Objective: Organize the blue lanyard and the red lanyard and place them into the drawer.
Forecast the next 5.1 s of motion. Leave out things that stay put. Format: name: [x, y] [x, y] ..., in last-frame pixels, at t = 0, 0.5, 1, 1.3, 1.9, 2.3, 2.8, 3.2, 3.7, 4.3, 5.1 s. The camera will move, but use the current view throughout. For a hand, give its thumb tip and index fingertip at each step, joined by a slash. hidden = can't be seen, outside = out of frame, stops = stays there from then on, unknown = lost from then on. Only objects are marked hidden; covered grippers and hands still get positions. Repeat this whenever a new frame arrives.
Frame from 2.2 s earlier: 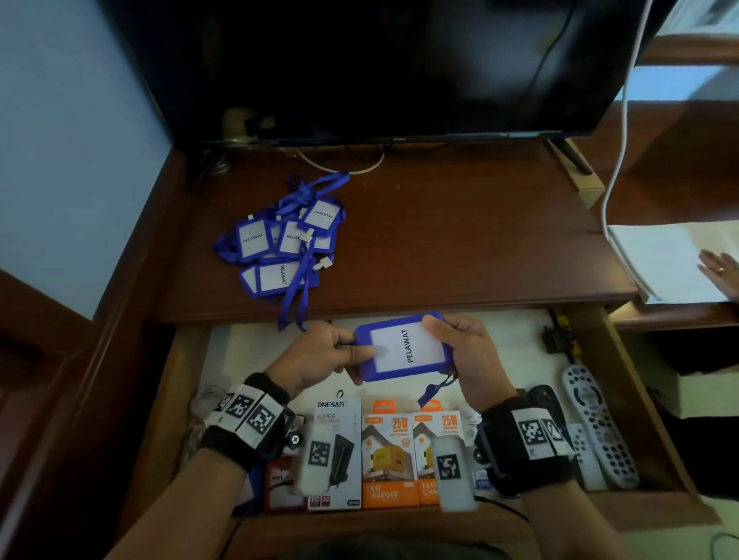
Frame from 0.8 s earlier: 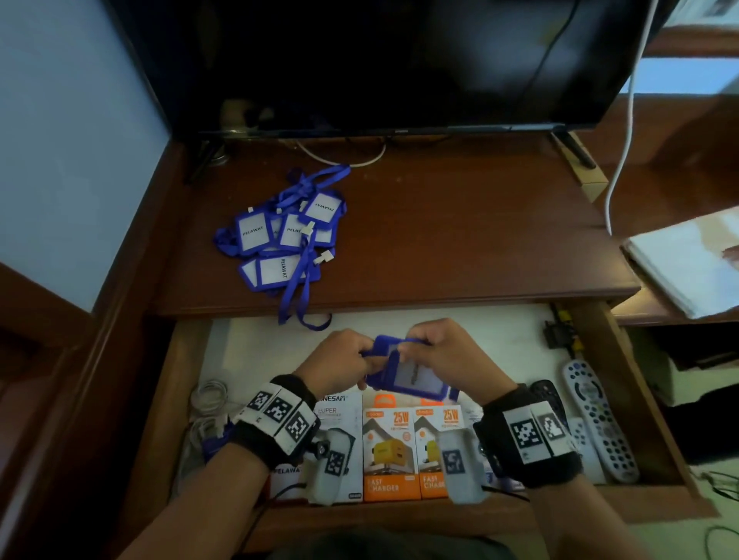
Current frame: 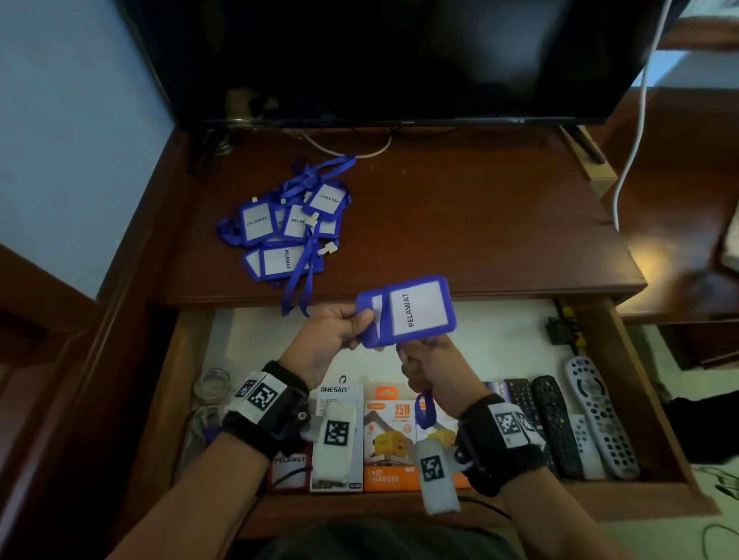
blue lanyard with PELAWAT badge: [406, 311] [399, 341] [395, 400] [393, 397] [382, 302] [350, 300] [269, 332] [276, 433] [292, 458] [294, 464] [294, 464]
blue lanyard with PELAWAT badge: [257, 221] [257, 221] [257, 221] [257, 221] [257, 221] [257, 221] [257, 221] [257, 221] [257, 221] [254, 214] [316, 295]
left hand: [369, 315]/[382, 323] [373, 339]/[354, 360] [374, 376]/[361, 386] [370, 375]/[366, 381] [352, 313]/[368, 310] [320, 314]/[337, 310] [239, 341]/[245, 346] [260, 407]/[235, 409] [293, 429]/[277, 422] [232, 436]/[249, 423] [281, 359]/[276, 332]
right hand: [401, 343]/[407, 358] [370, 357]/[375, 383] [391, 356]/[401, 372] [399, 349]/[407, 367] [371, 329]/[370, 330] [340, 336]/[335, 343] [317, 334]/[312, 342] [282, 268]/[283, 276] [242, 239]/[266, 209] [262, 234]/[277, 202] [337, 292]/[334, 291]

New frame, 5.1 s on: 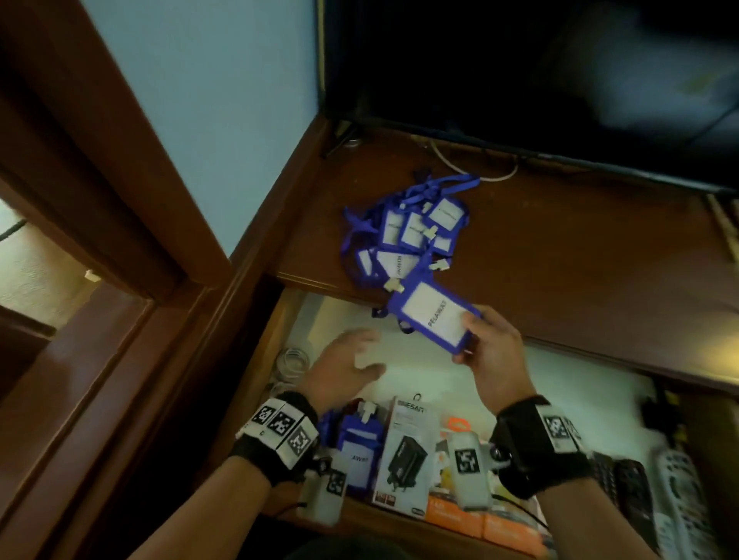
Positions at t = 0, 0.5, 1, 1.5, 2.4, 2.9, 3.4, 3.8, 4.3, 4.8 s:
blue lanyard with PELAWAT badge: [436, 313] [502, 350] [562, 340] [583, 330] [557, 357] [503, 374] [525, 403] [507, 364] [514, 373] [524, 383]
left hand: [383, 366]/[380, 336] [440, 334]/[447, 319] [363, 249]/[367, 247] [379, 215]/[392, 214] [505, 340]/[502, 350] [515, 361]/[513, 344] [547, 392]/[549, 375] [516, 351]/[513, 333] [492, 363]/[483, 322] [500, 388]/[472, 347]
right hand: [461, 317]/[460, 316] [542, 350]/[550, 358] [599, 353]/[610, 359] [619, 349]/[610, 348] [568, 385]/[573, 378] [544, 385]/[541, 388] [538, 373]/[535, 351] [523, 367]/[515, 357] [539, 374]/[525, 383] [547, 367]/[550, 384]

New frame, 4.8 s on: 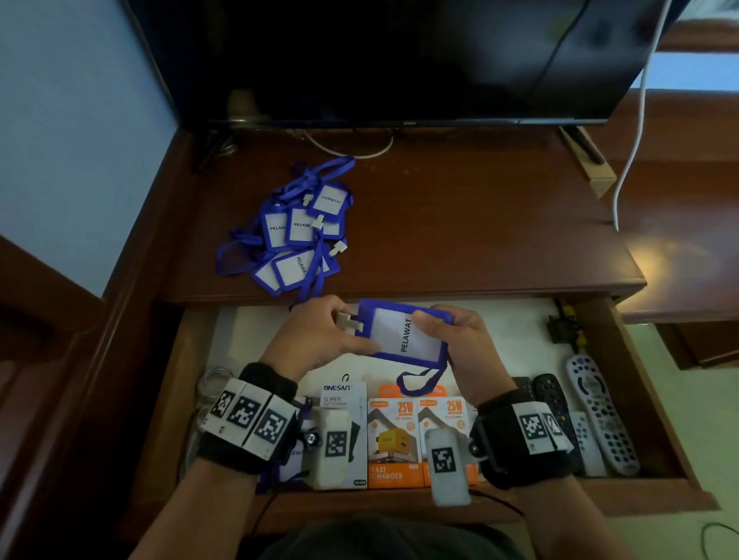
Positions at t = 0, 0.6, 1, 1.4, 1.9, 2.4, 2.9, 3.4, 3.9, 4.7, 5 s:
blue lanyard with PELAWAT badge: [404, 334] [409, 328] [382, 302] [394, 377] [396, 345] [375, 338] [387, 422] [377, 338] [309, 310] [218, 449] [222, 449]
left hand: [380, 344]/[355, 315] [386, 342]/[386, 337] [365, 324]/[359, 334] [372, 383]/[370, 382] [365, 358]/[382, 343] [359, 360]/[359, 362] [360, 398]/[371, 397] [356, 348]/[371, 330] [297, 336]/[306, 321] [226, 428]/[226, 418] [247, 424]/[238, 422]
right hand: [415, 314]/[420, 328] [418, 303]/[416, 316] [376, 333]/[375, 352] [388, 337]/[382, 356] [423, 340]/[415, 353] [361, 356]/[372, 384] [370, 353]/[400, 377] [357, 324]/[363, 336] [325, 341]/[326, 362] [274, 263]/[275, 266] [252, 242]/[270, 219]

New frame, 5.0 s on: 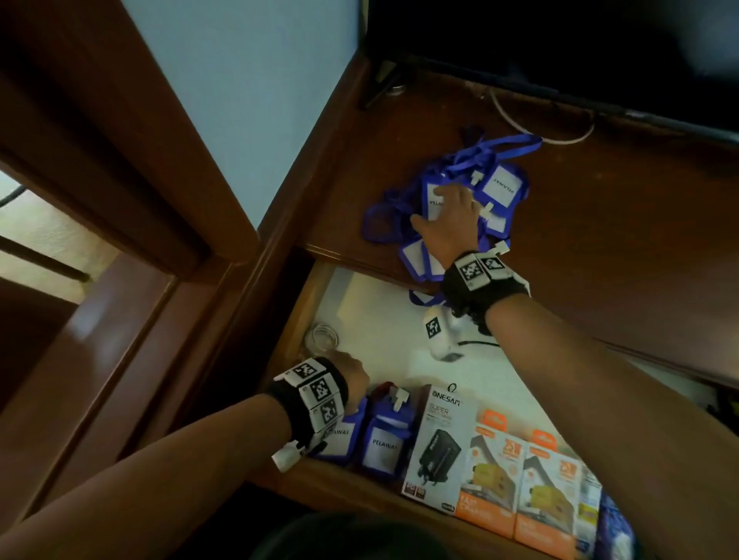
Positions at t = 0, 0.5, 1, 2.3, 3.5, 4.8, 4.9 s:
blue lanyard with PELAWAT badge: [339, 433] [345, 432] [371, 444] stops
blue lanyard with PELAWAT badge: [464, 206] [464, 206] [479, 212] [715, 432] [585, 384] [557, 452] [548, 452]
blue lanyard with PELAWAT badge: [415, 257] [415, 257] [415, 257] [467, 275] [475, 280] stops
left hand: [354, 404]/[343, 396] [351, 392]/[350, 382] [349, 431]/[370, 387] [479, 278]/[491, 263] [573, 382]/[578, 359] [561, 443]/[601, 418] [552, 441]/[588, 418]
right hand: [414, 215]/[437, 194] [429, 228]/[444, 206] [492, 224]/[489, 209] outside [622, 412]/[620, 389] [630, 406]/[579, 448] [618, 414]/[622, 460]

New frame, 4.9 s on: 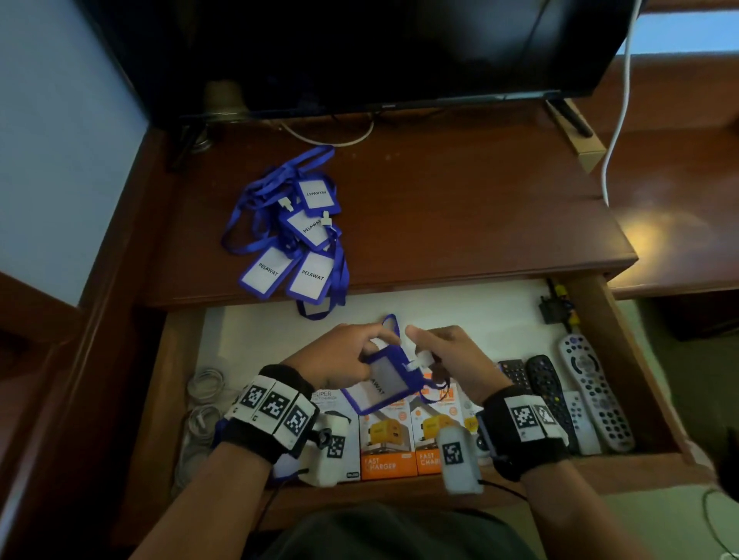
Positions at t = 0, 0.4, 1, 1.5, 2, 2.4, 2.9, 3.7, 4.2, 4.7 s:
blue lanyard with PELAWAT badge: [383, 381] [387, 339] [396, 315] [390, 331] [398, 363] [410, 358] [393, 306] [396, 342] [389, 334] [363, 291]
left hand: [378, 370]/[400, 340] [377, 332]/[388, 307] [383, 310]/[384, 281] [374, 320]/[366, 271] [383, 349]/[388, 315] [392, 355]/[397, 339] [376, 310]/[366, 322] [383, 350]/[374, 364] [371, 334]/[369, 330] [346, 303]/[347, 302]
right hand: [406, 325]/[423, 358] [426, 304]/[432, 323] [432, 303]/[413, 321] [400, 324]/[397, 346] [402, 362]/[399, 369] [417, 340]/[426, 343] [407, 311]/[433, 333] [406, 330]/[406, 336] [405, 317]/[406, 328] [388, 318]/[408, 336]

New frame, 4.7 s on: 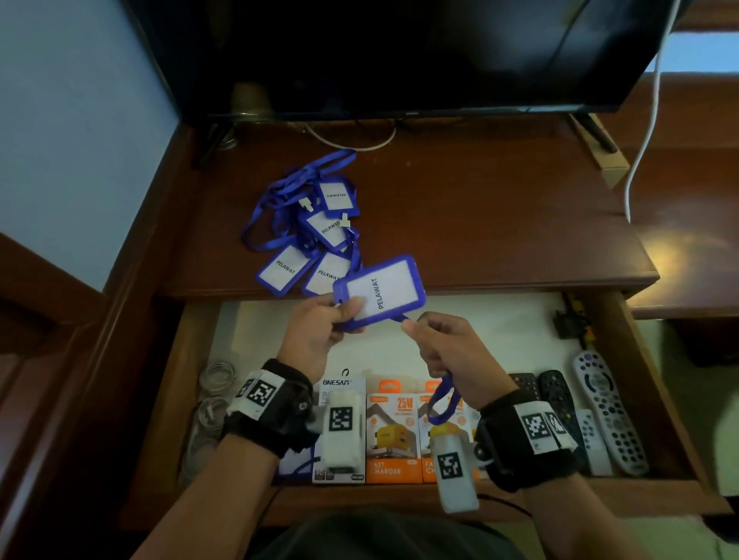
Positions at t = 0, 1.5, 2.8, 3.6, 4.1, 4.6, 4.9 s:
blue lanyard with PELAWAT badge: [380, 293] [365, 290] [347, 377] [243, 364] [224, 449] [239, 448] [233, 455]
left hand: [362, 304]/[364, 303] [343, 302]/[351, 292] [328, 368]/[345, 351] [234, 377]/[238, 368] [243, 414]/[229, 415] [242, 421]/[243, 413] [245, 423]/[242, 410]
right hand: [404, 322]/[423, 340] [369, 309]/[370, 335] [343, 344]/[352, 353] [294, 373]/[285, 384] [319, 293]/[321, 286] [323, 304]/[325, 271] [336, 312]/[331, 279]

